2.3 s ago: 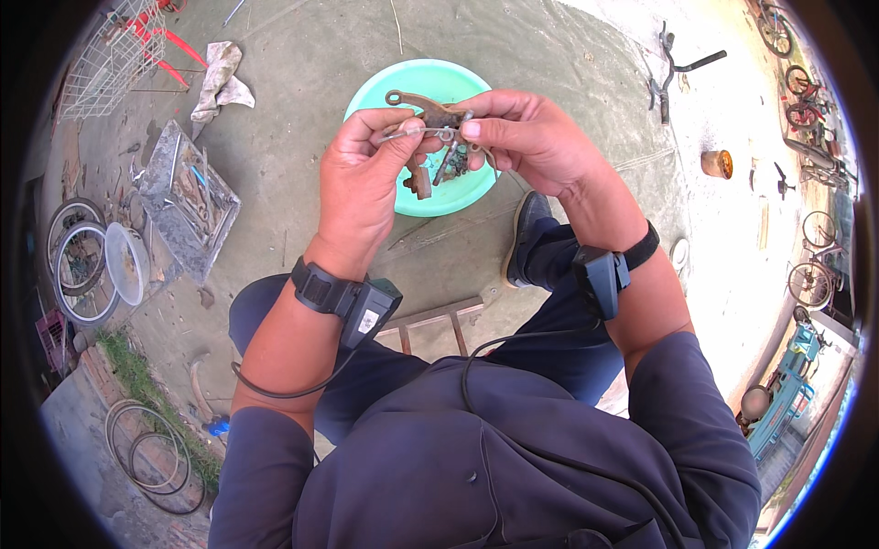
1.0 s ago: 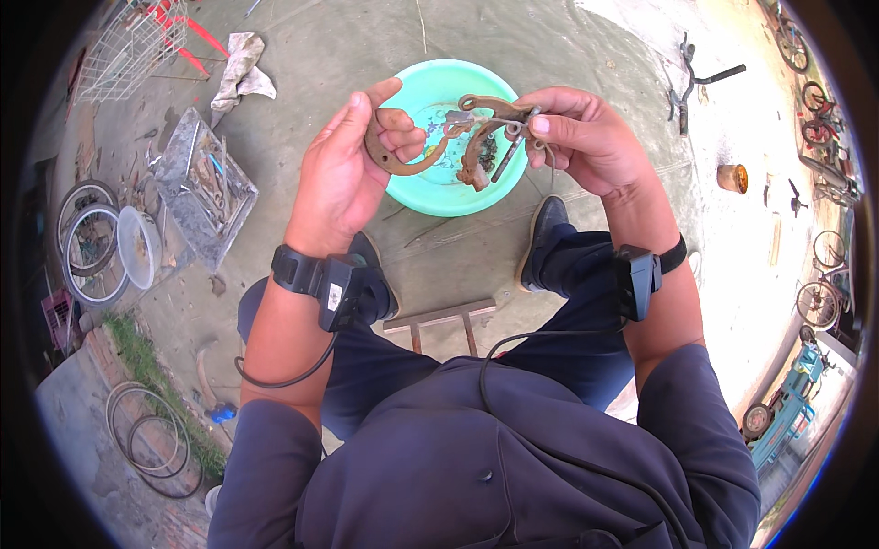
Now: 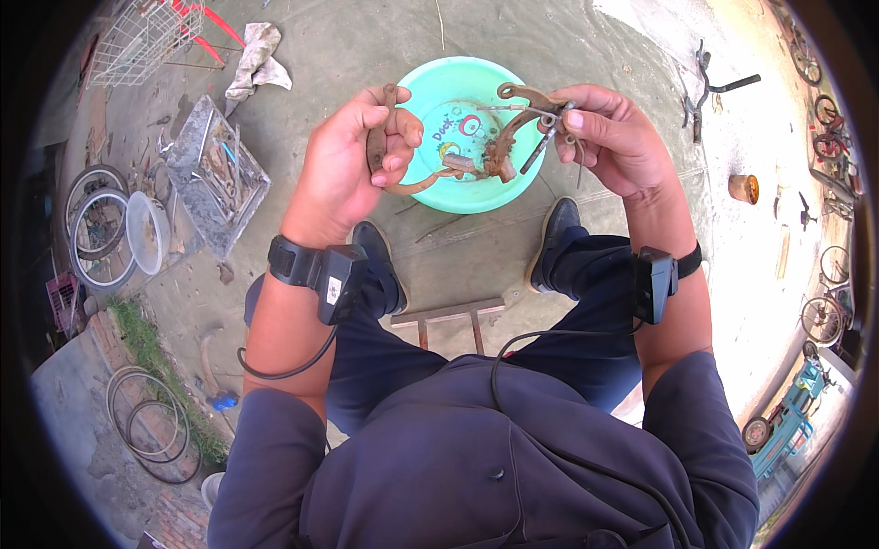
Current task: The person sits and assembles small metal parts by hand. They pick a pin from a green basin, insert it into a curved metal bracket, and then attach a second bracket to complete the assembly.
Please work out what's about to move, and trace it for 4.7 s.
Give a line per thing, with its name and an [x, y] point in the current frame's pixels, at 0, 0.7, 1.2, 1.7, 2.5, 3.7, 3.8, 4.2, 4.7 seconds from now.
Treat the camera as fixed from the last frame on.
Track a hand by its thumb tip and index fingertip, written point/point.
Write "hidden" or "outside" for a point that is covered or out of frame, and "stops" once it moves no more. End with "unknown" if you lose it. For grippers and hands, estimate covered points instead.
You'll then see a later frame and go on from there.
rusty C-shaped brake arm: [378, 159] [379, 148] [334, 128] [358, 123] [441, 218] [460, 165] [459, 162] [461, 153] [466, 160]
rusty Y-shaped brake arm: [537, 103] [552, 94] [556, 97] [554, 97] [536, 102] [486, 88] [482, 86] [481, 77] [493, 91]
pivot pin with wire spring: [549, 133] [562, 125] [567, 124] [567, 124] [551, 133] [550, 130] [539, 138] [507, 165] [506, 169]
left hand: [378, 105]/[412, 97] [374, 103]/[396, 84] [295, 110]/[307, 101] [323, 102]/[340, 90] [485, 146]/[508, 147] [460, 129]/[469, 135] [458, 126]/[467, 132] [458, 120]/[467, 129] [466, 134]/[481, 146]
right hand: [571, 114]/[546, 99] [584, 108]/[560, 90] [591, 112]/[571, 93] [588, 110]/[565, 95] [572, 115]/[546, 101] [565, 121]/[544, 109] [555, 129]/[535, 119] [518, 159]/[498, 138] [514, 163]/[491, 135]

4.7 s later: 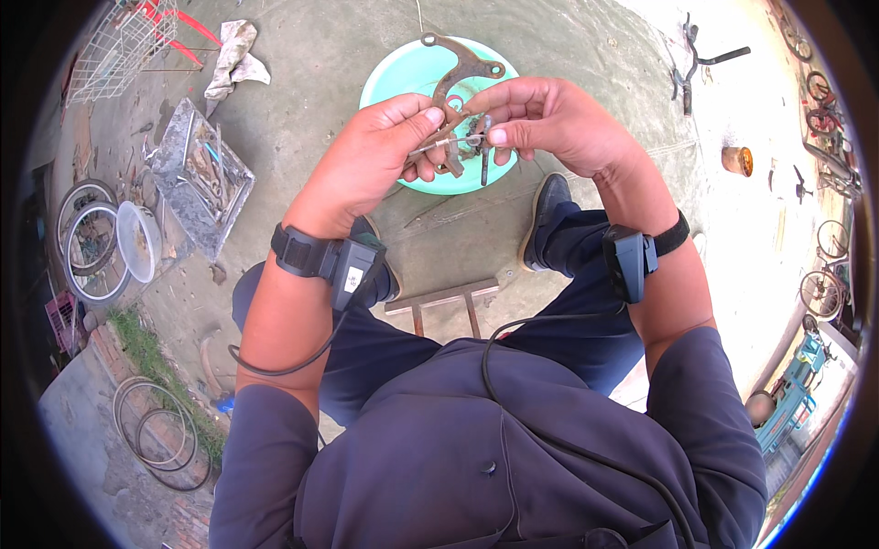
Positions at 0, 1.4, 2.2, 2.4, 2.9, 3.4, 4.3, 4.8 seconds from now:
rusty C-shaped brake arm: [442, 137] [435, 148] [441, 156] [438, 152] [434, 154] [429, 153] [429, 147] [428, 136]
rusty Y-shaped brake arm: [467, 65] [475, 64] [486, 80] [476, 69] [469, 69] [462, 70] [453, 64] [416, 38]
pivot pin with wire spring: [485, 144] [478, 166] [477, 164] [477, 160] [474, 162] [472, 161] [474, 153] [492, 137]
left hand: [441, 110]/[458, 122] [440, 112]/[452, 123] [446, 128]/[454, 137] [442, 121]/[451, 131] [438, 120]/[449, 133] [435, 118]/[444, 135] [432, 111]/[442, 122] [389, 84]/[399, 89]
right hand: [493, 137]/[468, 110] [481, 156]/[457, 131] [481, 146]/[468, 128] [482, 141]/[475, 127] [481, 143]/[478, 136] [476, 159]/[470, 134] [481, 149]/[466, 136] [498, 128]/[483, 110]

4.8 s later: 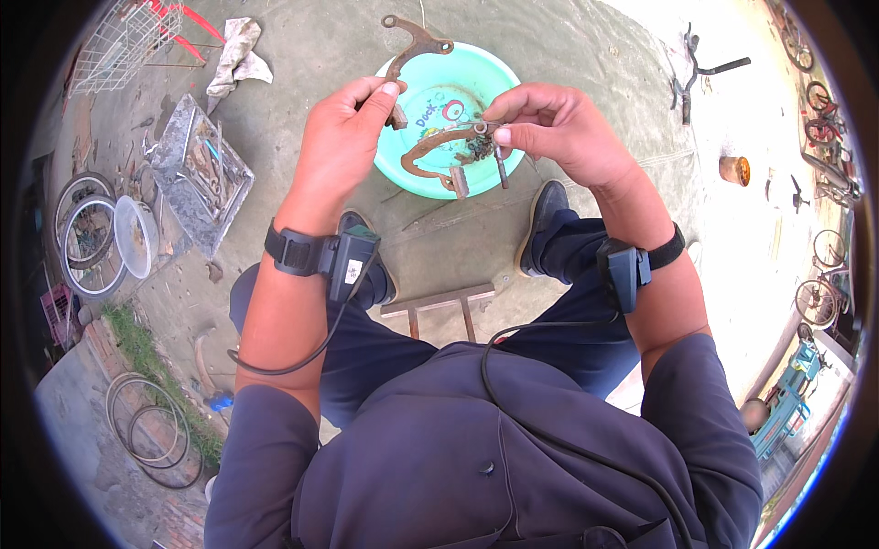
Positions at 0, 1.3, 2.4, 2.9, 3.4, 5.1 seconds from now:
rusty C-shaped brake arm: [431, 141] [448, 93] [451, 98] [457, 112] [463, 123] [481, 99]
rusty Y-shaped brake arm: [422, 43] [403, 63] [428, 66] [452, 70] [465, 80] [492, 86]
pivot pin with wire spring: [494, 144] [513, 98] [482, 133] [482, 138] [484, 137] [494, 131]
left hand: [394, 88]/[403, 93] [423, 119]/[411, 110] [432, 118]/[423, 113] [448, 129]/[441, 123] [455, 141]/[450, 133] [475, 155]/[469, 137]
right hand: [501, 135]/[486, 117] [523, 92]/[516, 79] [488, 126]/[481, 116] [484, 127]/[477, 116] [483, 129]/[472, 111] [485, 106]/[476, 114]

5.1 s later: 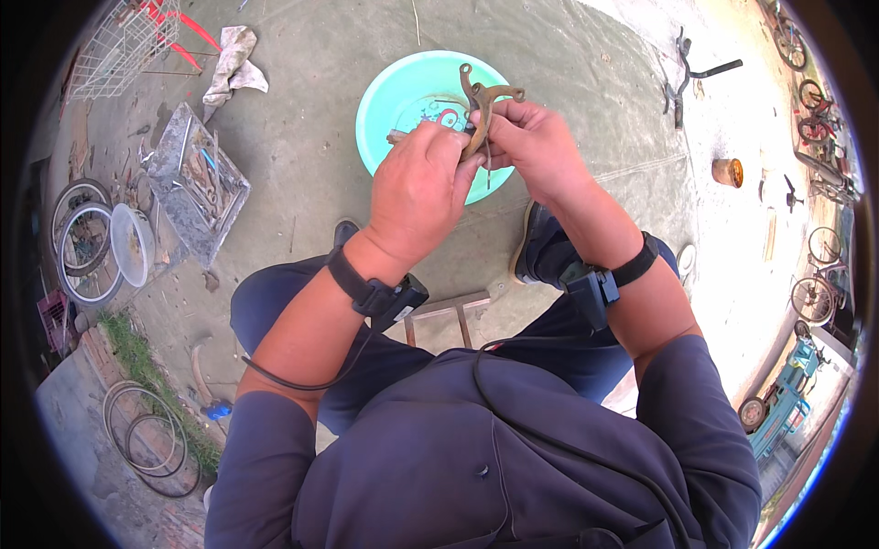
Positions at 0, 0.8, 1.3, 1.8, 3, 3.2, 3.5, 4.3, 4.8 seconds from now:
rusty C-shaped brake arm: [475, 110] [493, 115] [494, 115] [479, 122] [470, 127] [470, 128] [463, 124] [476, 233] [466, 209]
rusty Y-shaped brake arm: [486, 97] [406, 47] [367, 79] [452, 93] [438, 99] [437, 99] [430, 94] [464, 166] [462, 142]
pivot pin with wire spring: [488, 141] [501, 93] [500, 93] [493, 130] [483, 127] [482, 126] [486, 113] [489, 128] [490, 142]
left hand: [470, 166]/[463, 148] [357, 94]/[395, 93] [394, 114]/[405, 97] [468, 158]/[442, 140] [472, 164]/[445, 158] [472, 164]/[445, 158] [467, 157]/[441, 154] [451, 235]/[436, 242] [430, 197]/[430, 224]
right hand: [479, 117]/[470, 125] [507, 88]/[501, 93] [506, 88]/[499, 95] [489, 103]/[478, 105] [488, 117]/[470, 112] [488, 119]/[470, 114] [493, 109]/[482, 103] [504, 123]/[482, 110] [498, 136]/[473, 126]

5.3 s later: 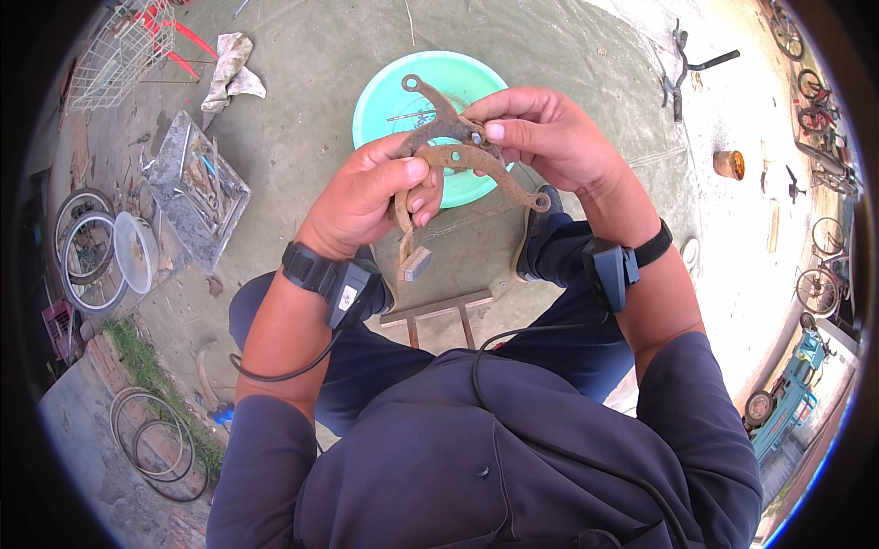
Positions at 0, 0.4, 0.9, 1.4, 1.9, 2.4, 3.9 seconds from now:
rusty C-shaped brake arm: [455, 156] [459, 160] [455, 167] [454, 141] [461, 161] [474, 146] [481, 92]
rusty Y-shaped brake arm: [446, 121] [453, 128] [451, 132] [457, 104] [457, 111] [475, 94] [459, 67]
pivot pin with wire spring: [478, 137] [482, 144] [479, 149] [482, 126] [484, 131] [502, 116] hidden
left hand: [422, 158]/[428, 178] [437, 163]/[446, 166] [438, 193]/[446, 171] [434, 159]/[419, 113] [440, 193]/[437, 138] [406, 192]/[438, 124] [471, 159]/[473, 135]
right hand: [491, 127]/[464, 120] [486, 128]/[471, 133] [477, 133]/[468, 135] [483, 106]/[471, 110] [482, 108]/[470, 115] [500, 92]/[491, 102] [503, 80]/[488, 81]

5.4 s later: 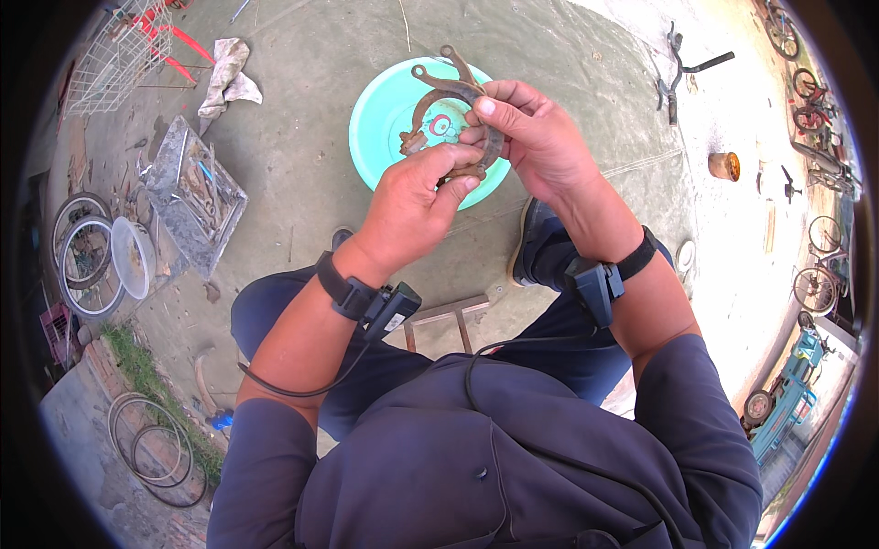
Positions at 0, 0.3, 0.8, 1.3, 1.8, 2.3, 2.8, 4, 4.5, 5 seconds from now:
rusty C-shaped brake arm: [486, 117] [500, 125] [505, 121] [464, 113] [453, 118] [455, 121] [455, 121] [442, 143] [454, 155] [454, 155]
rusty Y-shaped brake arm: [460, 85] [467, 88] [461, 94] [464, 95] [456, 98] [457, 99] [450, 102] [413, 129] stops
pivot pin with wire spring: [481, 91] [487, 89] [485, 87] [484, 104] [474, 101] [473, 102] [474, 106] [453, 130] [458, 136] [456, 141]
left hand: [473, 182]/[480, 161] [478, 185]/[482, 158] [426, 135]/[425, 117] [427, 138]/[429, 148] [414, 134]/[415, 140] [415, 137]/[416, 143] [415, 141]/[423, 132] [420, 141]/[430, 135] [420, 150]/[430, 138] [416, 148]/[426, 139]
right hand: [485, 99]/[477, 97] [488, 96]/[477, 94] [491, 95]/[480, 92] [475, 122]/[467, 102] [470, 142]/[459, 105] [474, 139]/[465, 109] [474, 143]/[467, 107] [462, 163]/[447, 133] [470, 136]/[448, 136] [468, 136]/[449, 131]

